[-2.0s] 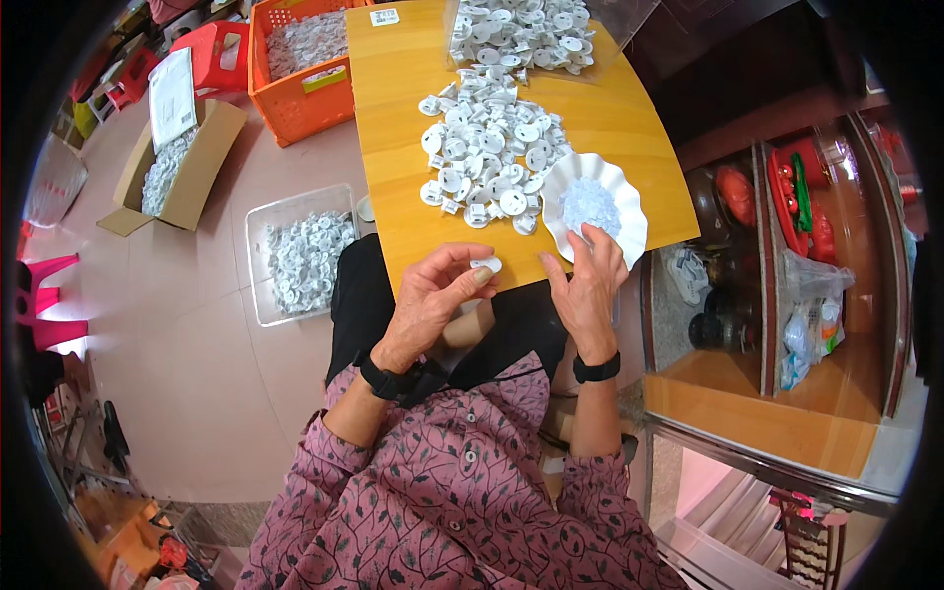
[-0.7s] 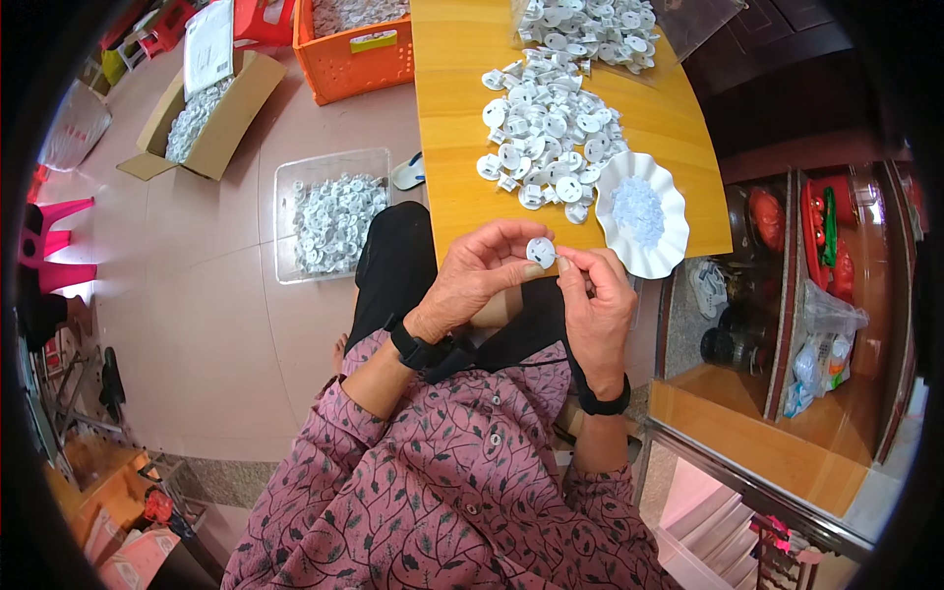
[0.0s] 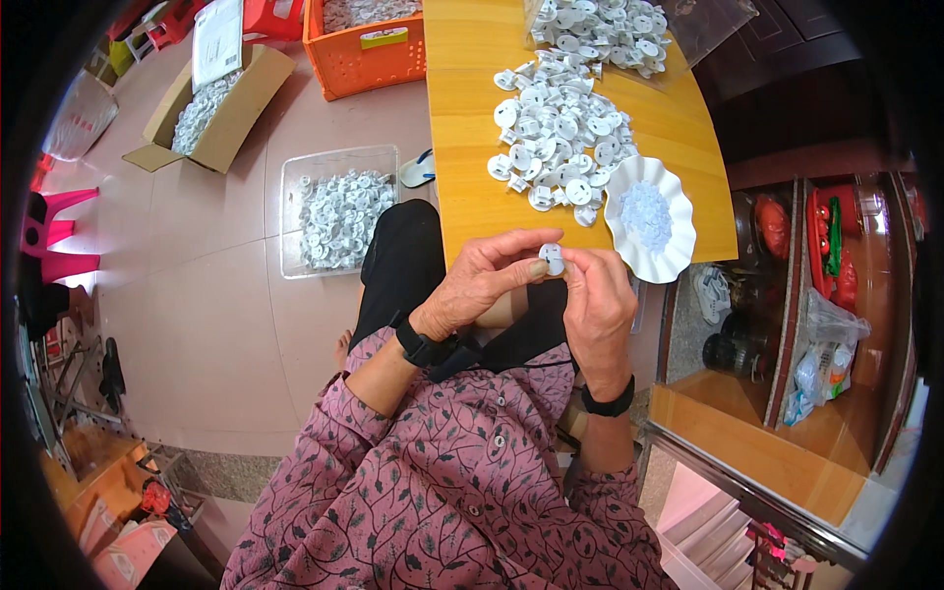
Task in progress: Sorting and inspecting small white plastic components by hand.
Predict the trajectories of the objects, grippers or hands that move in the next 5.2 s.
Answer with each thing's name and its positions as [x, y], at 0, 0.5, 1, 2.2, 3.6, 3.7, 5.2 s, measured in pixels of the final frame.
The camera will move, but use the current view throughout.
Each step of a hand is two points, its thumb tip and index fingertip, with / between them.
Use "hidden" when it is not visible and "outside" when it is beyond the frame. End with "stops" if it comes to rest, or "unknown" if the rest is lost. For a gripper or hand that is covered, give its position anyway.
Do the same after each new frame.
left hand: [540, 266]/[554, 236] [542, 269]/[558, 236] [538, 257]/[553, 241] [527, 245]/[552, 236] [531, 251]/[552, 237] [531, 251]/[551, 237] [538, 275]/[552, 237]

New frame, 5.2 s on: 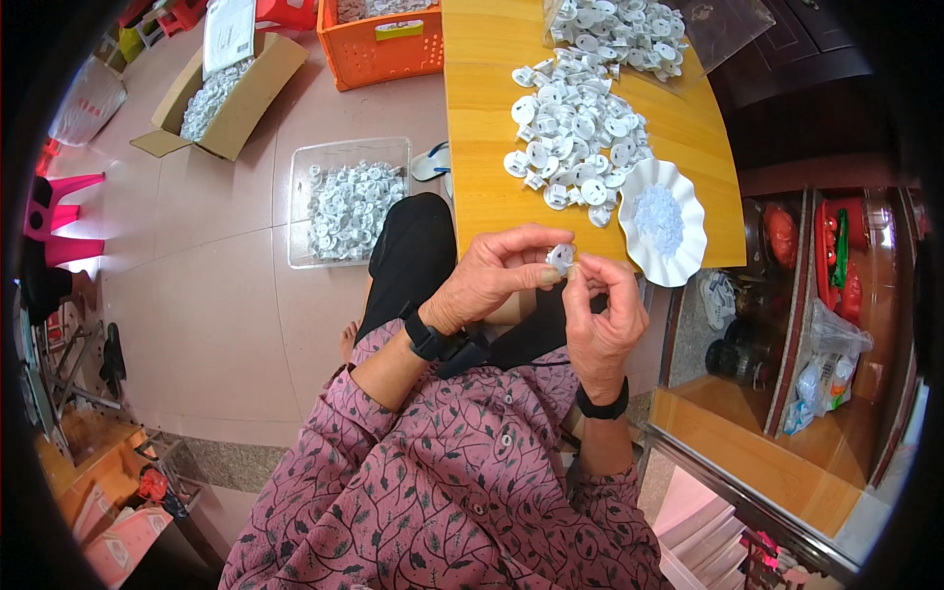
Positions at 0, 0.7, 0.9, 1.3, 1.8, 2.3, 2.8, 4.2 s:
left hand: [552, 274]/[567, 236] [555, 283]/[568, 245] [554, 276]/[569, 240] [552, 265]/[566, 235] [551, 270]/[565, 236] [546, 263]/[561, 231] [338, 197]/[339, 184] [595, 231]/[600, 217]
right hand: [576, 272]/[586, 261] [571, 273]/[580, 265] [572, 271]/[582, 255] [576, 269]/[590, 246] [571, 265]/[585, 254] [582, 269]/[591, 260] [625, 265]/[630, 260] [627, 234]/[629, 228]

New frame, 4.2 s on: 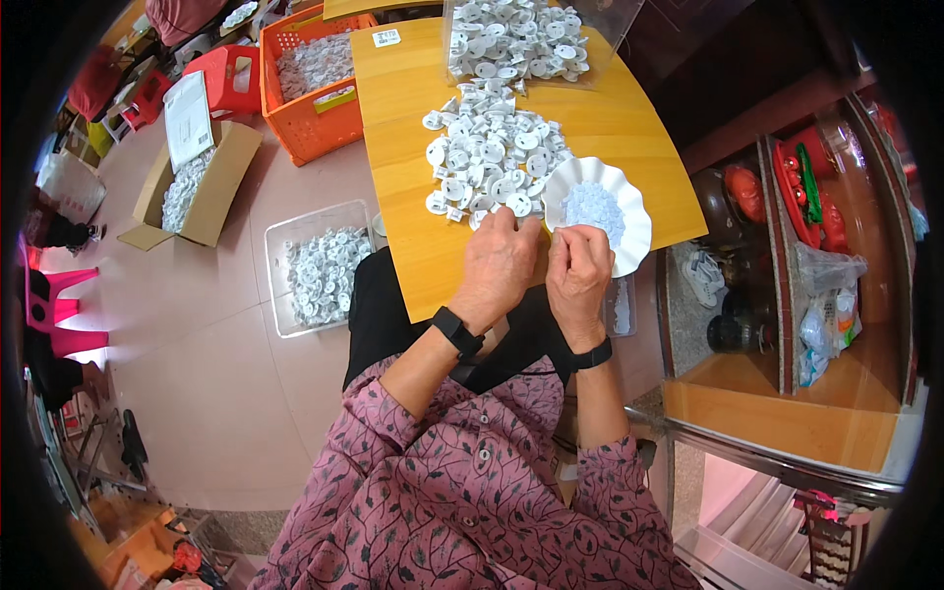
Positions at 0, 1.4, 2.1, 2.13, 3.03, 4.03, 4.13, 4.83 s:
white round plastic component: [489, 231] [489, 231] [497, 255] [498, 256] [479, 275] [468, 279] stops
left hand: [530, 243]/[532, 229] [517, 283]/[518, 290] [502, 262]/[507, 239] [501, 259]/[506, 237] [479, 277]/[498, 253] [485, 284]/[500, 263] stops
right hand: [561, 237]/[561, 231] [536, 281]/[532, 265] [536, 290]/[540, 278] [537, 290]/[540, 278] [524, 283]/[537, 263] [512, 282]/[521, 275] stops

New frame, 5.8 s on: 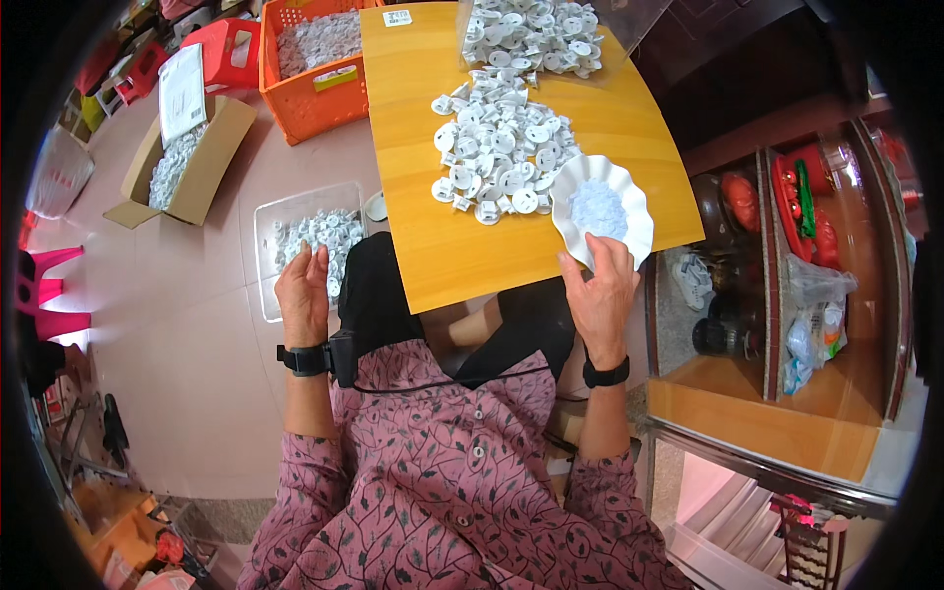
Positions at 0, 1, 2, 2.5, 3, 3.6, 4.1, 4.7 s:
white round plastic component: hidden hidden [513, 239] [509, 239] [509, 239] [509, 239] [495, 243] [477, 248]
left hand: [304, 246]/[309, 243] [518, 213]/[534, 192] [498, 244]/[495, 237] [488, 243]/[485, 238] [496, 249]/[496, 228] [470, 240]/[477, 226] [503, 254]/[512, 233] [476, 260]/[485, 240]
right hand: [567, 258]/[590, 240] [574, 263]/[589, 244] [584, 262]/[585, 253] [580, 270]/[594, 253] [564, 259]/[570, 243] [548, 272]/[547, 259] [538, 273]/[538, 258] [505, 280]/[511, 248]

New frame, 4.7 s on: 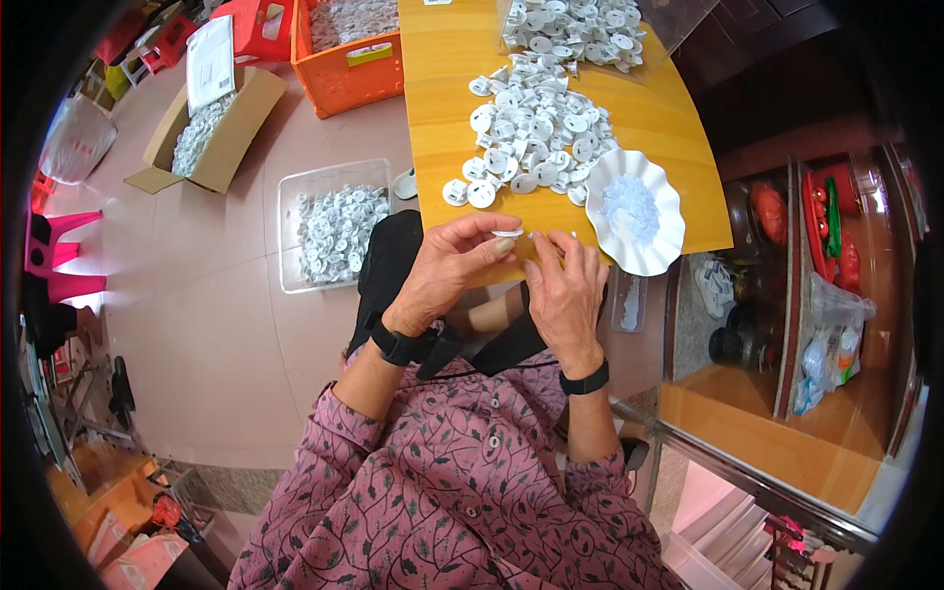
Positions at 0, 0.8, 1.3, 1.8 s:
tiny translucent plastic pin: [531, 235] hidden hidden [537, 263]
left hand: [506, 245]/[516, 225] [509, 259]/[520, 234] [528, 272]/[534, 259] [524, 258]/[529, 254]
right hand: [532, 268]/[542, 236] [544, 280]/[546, 271] [547, 275]/[550, 267] [549, 275]/[562, 255]

